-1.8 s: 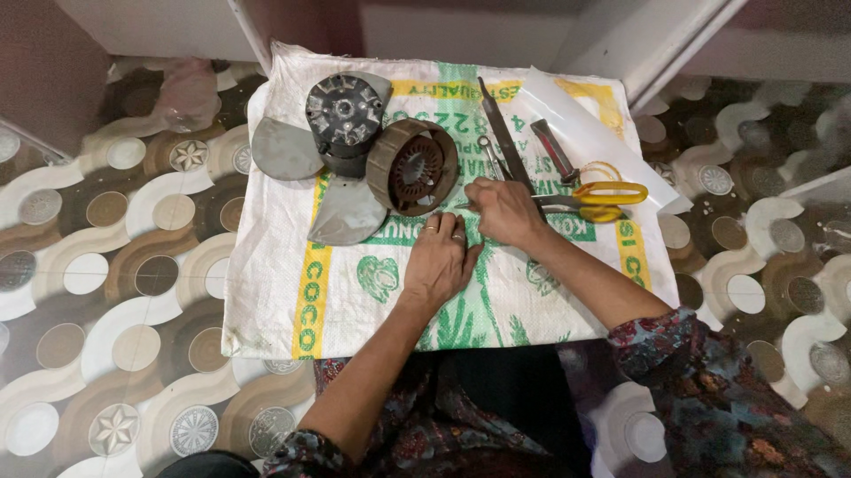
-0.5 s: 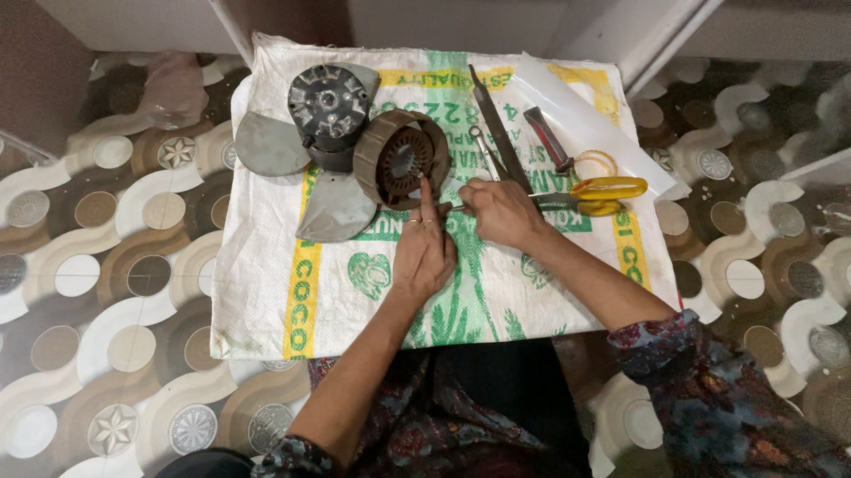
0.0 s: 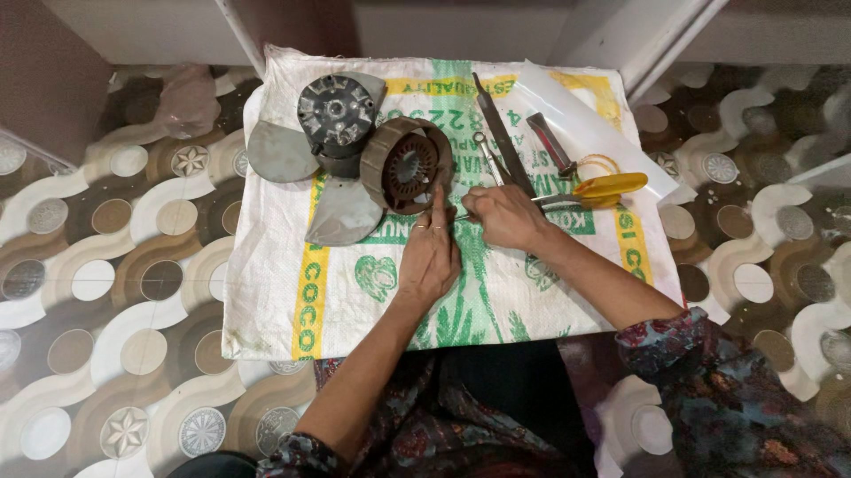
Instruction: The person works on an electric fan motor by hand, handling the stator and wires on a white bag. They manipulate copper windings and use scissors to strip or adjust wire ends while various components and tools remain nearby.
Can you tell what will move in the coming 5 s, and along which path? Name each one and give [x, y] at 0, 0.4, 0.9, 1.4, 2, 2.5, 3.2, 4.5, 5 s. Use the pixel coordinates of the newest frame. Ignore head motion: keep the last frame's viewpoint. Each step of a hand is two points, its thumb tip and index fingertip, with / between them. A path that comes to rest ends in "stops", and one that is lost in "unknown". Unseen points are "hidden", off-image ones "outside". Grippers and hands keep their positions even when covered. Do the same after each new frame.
left hand: [449, 239]/[429, 187] [446, 241]/[445, 201] [450, 238]/[439, 225] [448, 240]/[431, 200] [438, 220]/[439, 216] [436, 213]/[437, 211] [438, 219]/[440, 213] [442, 208]/[440, 204] [430, 201]/[432, 201]
right hand: [491, 216]/[477, 214] [479, 228]/[474, 210] [448, 222]/[453, 199] [446, 234]/[456, 208] [457, 217]/[456, 218] [450, 218]/[446, 207] [455, 225]/[449, 208] [453, 207]/[451, 205] [442, 235]/[444, 199]

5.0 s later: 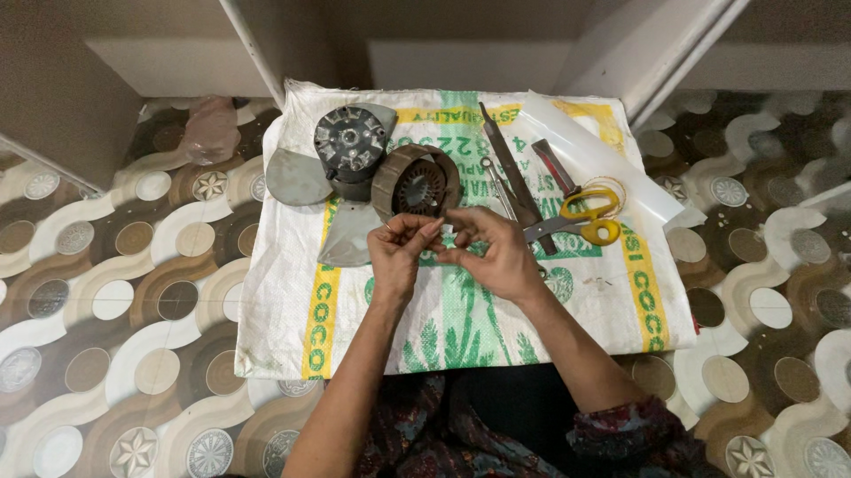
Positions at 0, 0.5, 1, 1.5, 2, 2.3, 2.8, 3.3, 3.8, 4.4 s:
brown round motor stator: [416, 186] [416, 186] [416, 186] [416, 186] [422, 193] [426, 196] [429, 202] stops
small white insulation paper piece: [447, 231] [449, 237] [448, 231] [437, 238] [440, 210] [439, 213] [437, 218] [436, 223] [434, 217] hidden
left hand: [435, 223]/[437, 224] [441, 232]/[439, 232] [438, 231]/[438, 221] [436, 233]/[436, 242] [439, 126]/[429, 127] [456, 142]/[448, 120] [452, 146]/[441, 122] [451, 146]/[440, 126] [456, 146]/[447, 132] [457, 147]/[449, 137]
right hand: [447, 256]/[448, 221] [450, 244]/[446, 238] [450, 240]/[450, 237] [442, 247]/[445, 247] [452, 212]/[447, 214] [453, 216]/[450, 211] [446, 226]/[449, 222] [455, 230]/[447, 219] [448, 226]/[443, 221] [442, 223]/[445, 228]

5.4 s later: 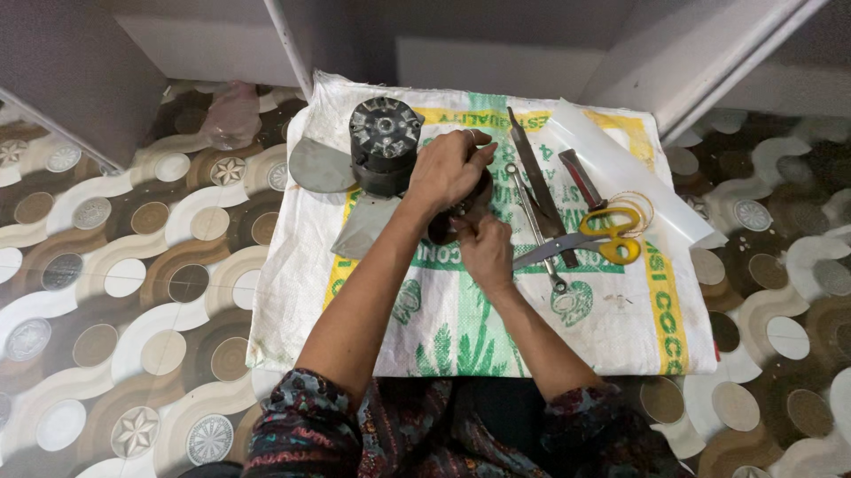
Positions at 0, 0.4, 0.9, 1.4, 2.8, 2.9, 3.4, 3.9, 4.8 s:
right hand: [459, 221]/[464, 227] [458, 227]/[456, 220] [464, 231]/[467, 225] [469, 234]/[461, 226] [472, 235]/[463, 222] [474, 233]/[465, 218] [461, 223]/[471, 218] [464, 217]/[481, 220] [462, 218]/[470, 220]

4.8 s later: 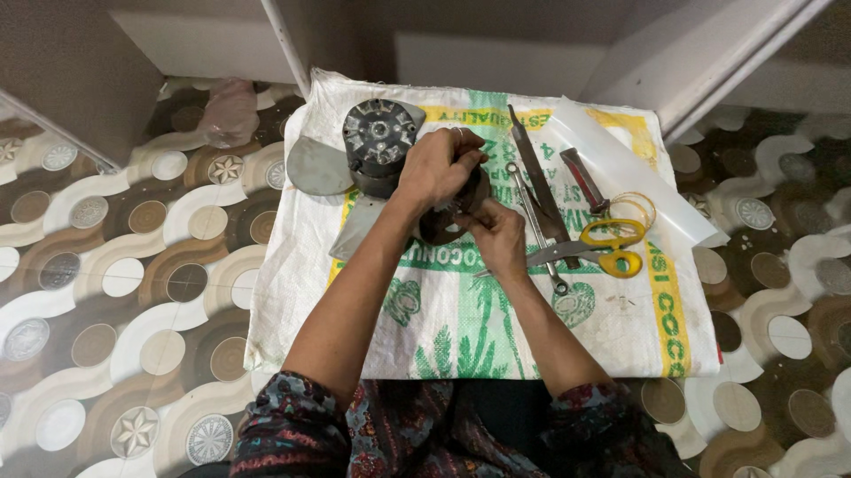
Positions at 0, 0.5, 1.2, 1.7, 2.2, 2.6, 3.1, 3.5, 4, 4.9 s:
small white insulation paper piece: [457, 213] [456, 214] hidden hidden [459, 225] [457, 225] hidden hidden hidden [494, 202]
left hand: [477, 153]/[480, 142] [471, 150]/[477, 141] [473, 154]/[479, 143] [472, 154]/[480, 144] [474, 155]/[481, 144] [473, 153]/[480, 143] [472, 155]/[479, 144] [473, 157]/[480, 145] [477, 158]/[482, 146] [458, 175]/[458, 149]
right hand: [460, 218]/[468, 219] [462, 228]/[468, 222] [462, 221]/[463, 218] [457, 219]/[460, 222] [465, 233]/[461, 212] [467, 234]/[472, 222] [468, 221]/[469, 218] [470, 219]/[469, 219] [480, 229]/[478, 224] [499, 206]/[497, 195]

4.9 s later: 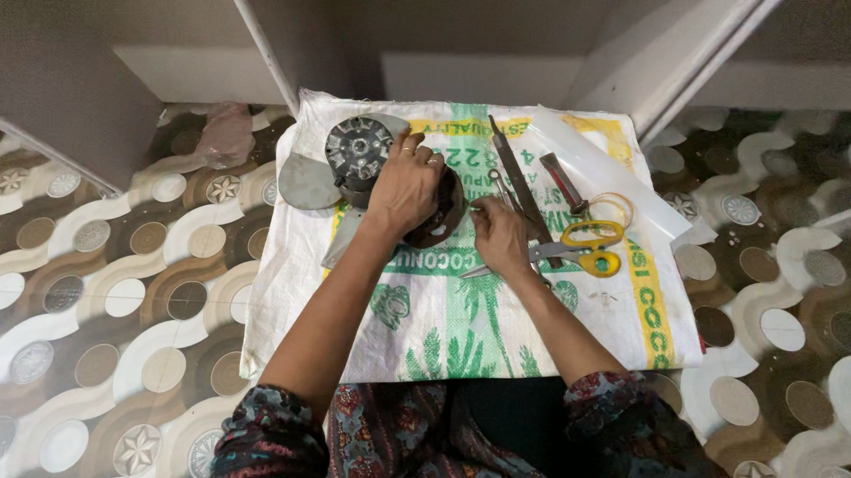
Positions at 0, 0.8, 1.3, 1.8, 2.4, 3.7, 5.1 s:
brown round motor stator: [427, 203] [415, 189] stops
small white insulation paper piece: [472, 210] [470, 225] [457, 227] [461, 238] [460, 242] [455, 243] [460, 237]
left hand: [434, 185]/[433, 160] [461, 231]/[450, 208] [454, 225]/[457, 231] [460, 236]/[461, 239] [462, 240]/[458, 245] [453, 246]/[448, 255] [449, 223]/[445, 226]
right hand: [477, 214]/[475, 203] [474, 226]/[474, 219] [468, 228]/[465, 224] [462, 236]/[460, 232] [460, 241]/[459, 240] [463, 241]/[457, 240] [468, 231]/[465, 232]

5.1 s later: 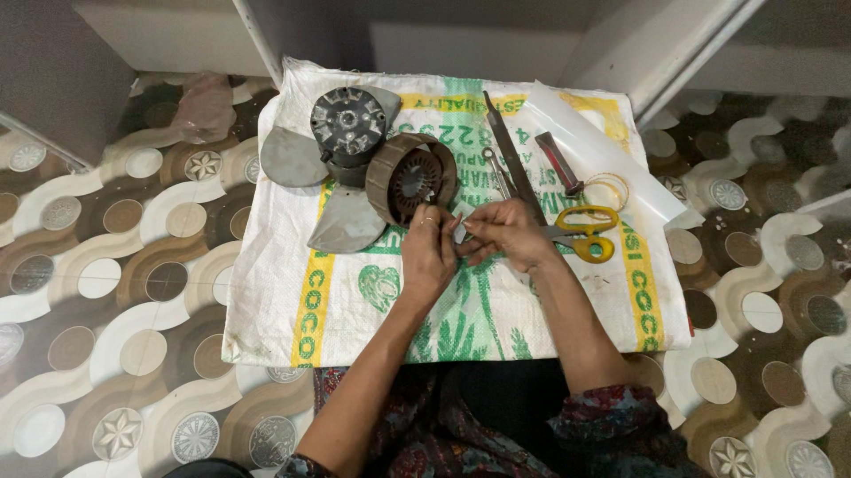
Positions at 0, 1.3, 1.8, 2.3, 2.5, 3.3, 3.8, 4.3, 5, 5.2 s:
yellow-handled scissors: [549, 234] [549, 234] [549, 234] [549, 234] [549, 236] [552, 235] [558, 217] stops
left hand: [449, 219]/[446, 222] [462, 215]/[455, 223] [458, 215]/[452, 226] [463, 220]/[458, 229] [457, 236]/[450, 242] [454, 277]/[443, 248] [463, 276]/[457, 239] [471, 266]/[459, 233] stops
right hand: [469, 225]/[464, 226] [465, 229]/[464, 225] [467, 234]/[467, 231] [469, 238]/[470, 236] [485, 247]/[487, 236] [487, 243]/[486, 238] [479, 223]/[482, 216] [479, 225]/[483, 217] [477, 227]/[483, 215] [476, 231]/[483, 221]

